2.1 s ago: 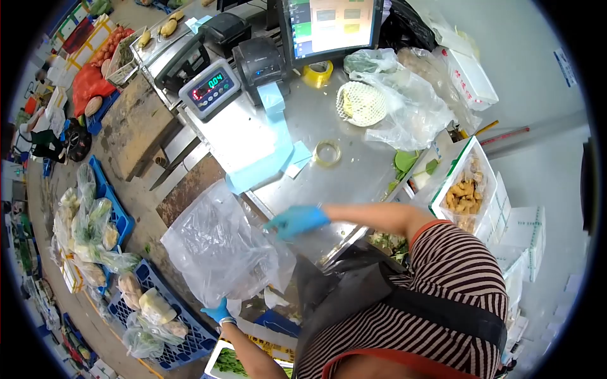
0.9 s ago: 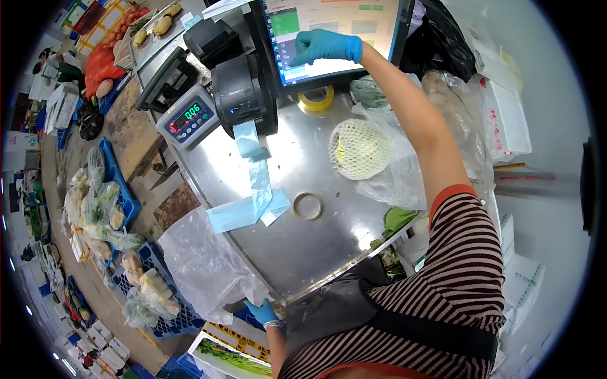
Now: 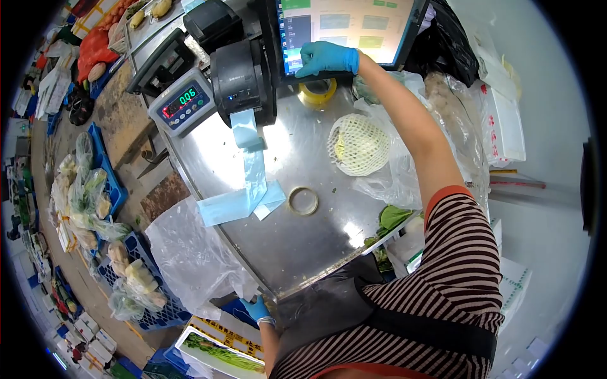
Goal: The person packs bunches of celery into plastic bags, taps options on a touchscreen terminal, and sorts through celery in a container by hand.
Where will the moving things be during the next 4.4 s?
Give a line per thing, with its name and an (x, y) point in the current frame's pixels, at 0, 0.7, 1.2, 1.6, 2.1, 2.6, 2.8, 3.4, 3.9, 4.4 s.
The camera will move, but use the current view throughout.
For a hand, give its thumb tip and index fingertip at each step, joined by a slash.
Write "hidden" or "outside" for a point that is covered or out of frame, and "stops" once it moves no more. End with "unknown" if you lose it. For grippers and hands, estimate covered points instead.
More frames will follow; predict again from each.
left hand: (260, 296)/(244, 295) (256, 295)/(238, 291) (253, 294)/(242, 290) (261, 294)/(250, 289) (268, 295)/(271, 295) (268, 297)/(267, 297) (270, 294)/(267, 289) (268, 295)/(265, 294) (272, 289)/(270, 289) (252, 336)/(251, 331)
right hand: (297, 77)/(313, 68) (295, 98)/(308, 87) (288, 73)/(302, 63) (316, 91)/(332, 84) (356, 49)/(372, 46) (365, 57)/(380, 55) (364, 48)/(381, 48) (363, 78)/(376, 77) (288, 272)/(268, 256) (258, 340)/(253, 329)

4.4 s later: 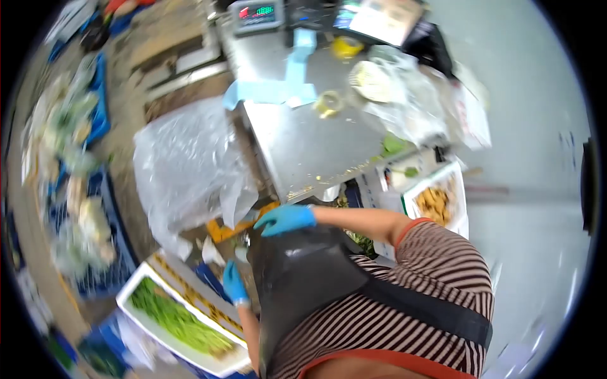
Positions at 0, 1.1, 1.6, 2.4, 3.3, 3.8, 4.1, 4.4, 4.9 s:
large bunch of celery: hidden hidden hidden (203, 309) (193, 320) (191, 320) (198, 317) (197, 320) (195, 329)
left hand: (234, 268)/(233, 262) (230, 347)/(221, 352) (239, 333)/(229, 334) (235, 338)/(242, 334) (222, 342)/(224, 339) (231, 332)/(239, 333) (215, 342)/(226, 331) (227, 346)/(222, 332) (223, 346)/(218, 339)
right hand: (266, 235)/(257, 226) (228, 287)/(227, 282) (211, 351)/(215, 348) (218, 326)/(212, 325) (211, 330)/(211, 329) (210, 329)/(211, 330) (214, 332)/(214, 333) (214, 346)/(208, 342) (209, 341)/(217, 338)

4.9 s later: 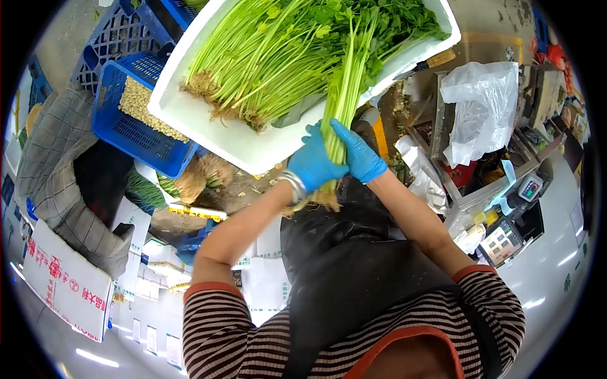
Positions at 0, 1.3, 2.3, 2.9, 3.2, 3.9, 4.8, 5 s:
large bunch of celery: (349, 85) (418, 151) (479, 189) (452, 157) (385, 139) (396, 150) (400, 147) (389, 144)
left hand: (347, 167)/(320, 128) (321, 164)/(313, 162) (380, 95)/(349, 56) (437, 244)/(471, 188) (400, 154)/(411, 141) (385, 171)/(405, 153) (394, 189)/(395, 169) (392, 194)/(391, 169)
right hand: (335, 124)/(318, 124) (424, 175)/(393, 156) (490, 212)/(455, 192) (442, 200)/(416, 190) (410, 164)/(403, 160) (401, 191)/(383, 187) (397, 182)/(397, 177) (413, 145)/(416, 140)

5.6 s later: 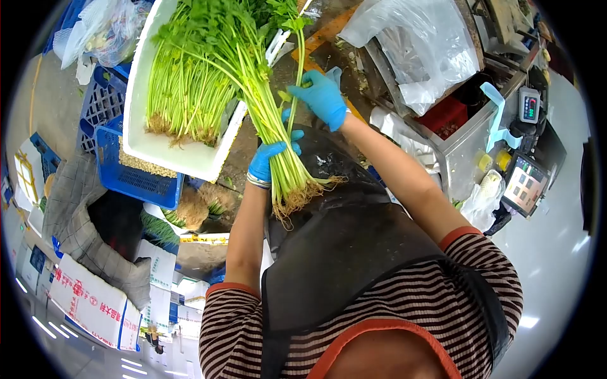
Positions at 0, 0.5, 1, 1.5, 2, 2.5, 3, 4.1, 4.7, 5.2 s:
large bunch of celery: (259, 99) (264, 99) (267, 103) (264, 111) (260, 103) (243, 109) (233, 104) (254, 111) (278, 111) (242, 115)
yellowish celery leaf sprig: hidden hidden (300, 31) (343, 58) (313, 87) (361, 71) hidden hidden hidden hidden
left hand: (283, 145)/(285, 117) (289, 146)/(292, 122) (289, 149)/(293, 125) (276, 141)/(284, 108) (267, 145)/(283, 107) (251, 176)/(270, 142) (259, 191)/(273, 151) (269, 182)/(280, 143) (288, 186)/(296, 149) (270, 180)/(270, 146)
right hand: (290, 89)/(303, 84) (277, 74)/(285, 73) (325, 74)/(309, 84) (351, 72)/(338, 70) (298, 109)/(291, 101) (339, 83)/(334, 75) (245, 71)/(254, 72) (325, 70)/(311, 58) (315, 86)/(309, 85) (358, 112)/(339, 78)

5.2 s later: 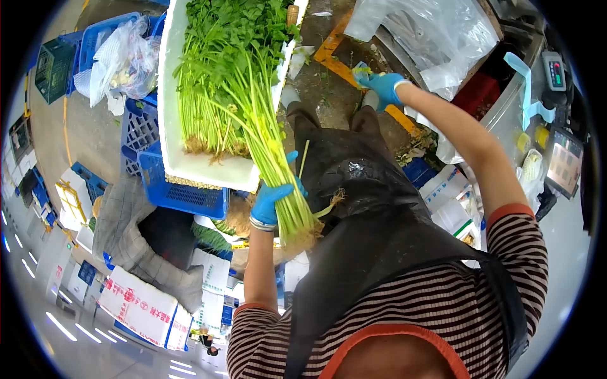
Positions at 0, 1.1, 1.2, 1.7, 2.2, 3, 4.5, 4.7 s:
clear plastic bag: (438, 40) (438, 40) (438, 40) (438, 40) (438, 40) (520, 22) outside outside
large bunch of celery: (261, 133) (248, 113) (253, 109) outside (555, 99) hidden outside outside
left hand: (293, 190)/(293, 157) (277, 178)/(260, 147) (271, 174)/(256, 147) (305, 184)/(262, 113) (395, 16)/outside unknown
right hand: (381, 108)/(355, 77) (308, 12)/(309, 10) (316, 55)/(316, 51) (339, 68)/(229, 67) (533, 107)/(519, 73) unknown

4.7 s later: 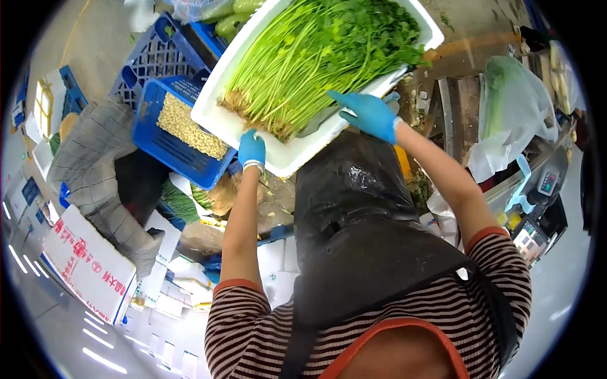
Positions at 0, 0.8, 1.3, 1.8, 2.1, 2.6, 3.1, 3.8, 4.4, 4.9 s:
small bunch of celery: hidden hidden hidden hidden (334, 93) (336, 93) (341, 98) (337, 88) (355, 97) (359, 106)
left hand: (259, 136)/(254, 131) (282, 122)/(260, 106) (290, 122)/(275, 107) (294, 131)/(288, 119) (291, 132)/(267, 118) (304, 137)/(285, 113) (288, 120)/(287, 125) (312, 142)/(303, 117) (337, 176)/(326, 167) (351, 176)/(340, 169)
right hand: (344, 113)/(331, 93) (338, 81)/(325, 80) (342, 97)/(325, 99) (301, 95)/(286, 87) (312, 99)/(301, 95) (321, 100)/(321, 101) (331, 105)/(326, 104) (331, 132)/(329, 114) (383, 137)/(380, 132) (372, 115)/(378, 111)

